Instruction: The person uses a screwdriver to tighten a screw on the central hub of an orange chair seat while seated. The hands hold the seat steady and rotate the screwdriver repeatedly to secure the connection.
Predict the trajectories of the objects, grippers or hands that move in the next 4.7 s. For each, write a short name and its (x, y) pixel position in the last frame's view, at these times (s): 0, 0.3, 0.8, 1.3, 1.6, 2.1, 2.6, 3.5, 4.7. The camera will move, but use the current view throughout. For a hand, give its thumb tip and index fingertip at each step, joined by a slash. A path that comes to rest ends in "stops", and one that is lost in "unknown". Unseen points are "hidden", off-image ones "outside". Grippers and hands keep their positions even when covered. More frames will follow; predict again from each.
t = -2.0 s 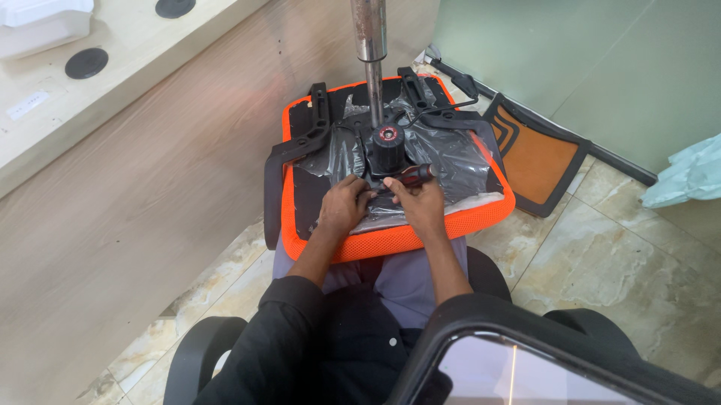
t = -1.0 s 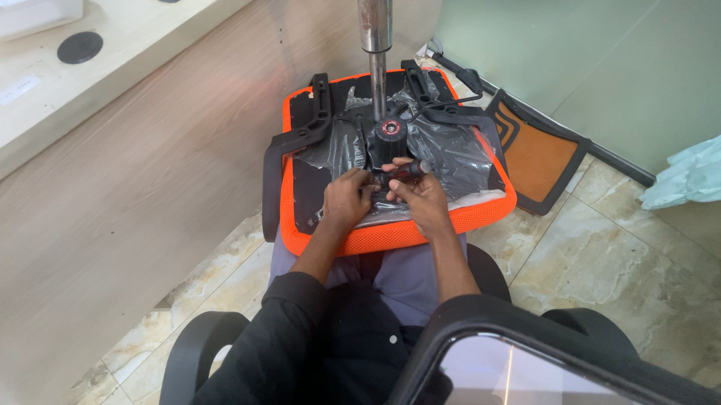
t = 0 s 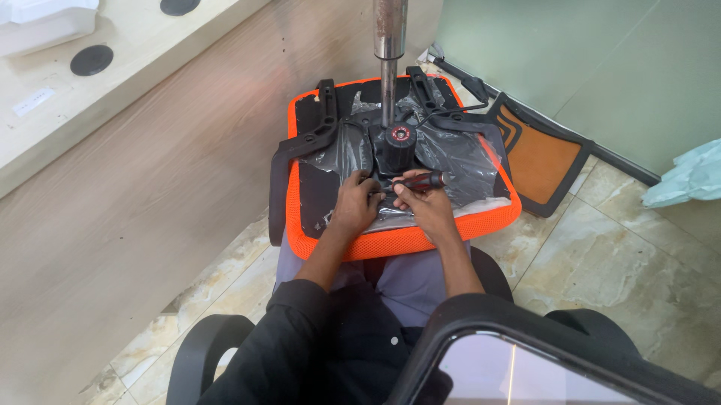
red and black screwdriver: (417, 182) (419, 183) (421, 183) (418, 185) (417, 185) (417, 181) (391, 159) (411, 170) (411, 179)
left hand: (382, 195)/(378, 188) (383, 200)/(380, 187) (382, 201)/(380, 187) (379, 200)/(378, 186) (380, 200)/(377, 186) (375, 191)/(375, 184) (368, 186)/(367, 174) (367, 191)/(365, 182) (376, 187)/(375, 184)
right hand: (399, 187)/(403, 176) (399, 187)/(401, 183) (401, 186)/(401, 183) (400, 187)/(403, 181) (399, 186)/(402, 181) (396, 182)/(399, 181) (368, 170)/(378, 160) (387, 173)/(394, 170) (390, 177)/(398, 171)

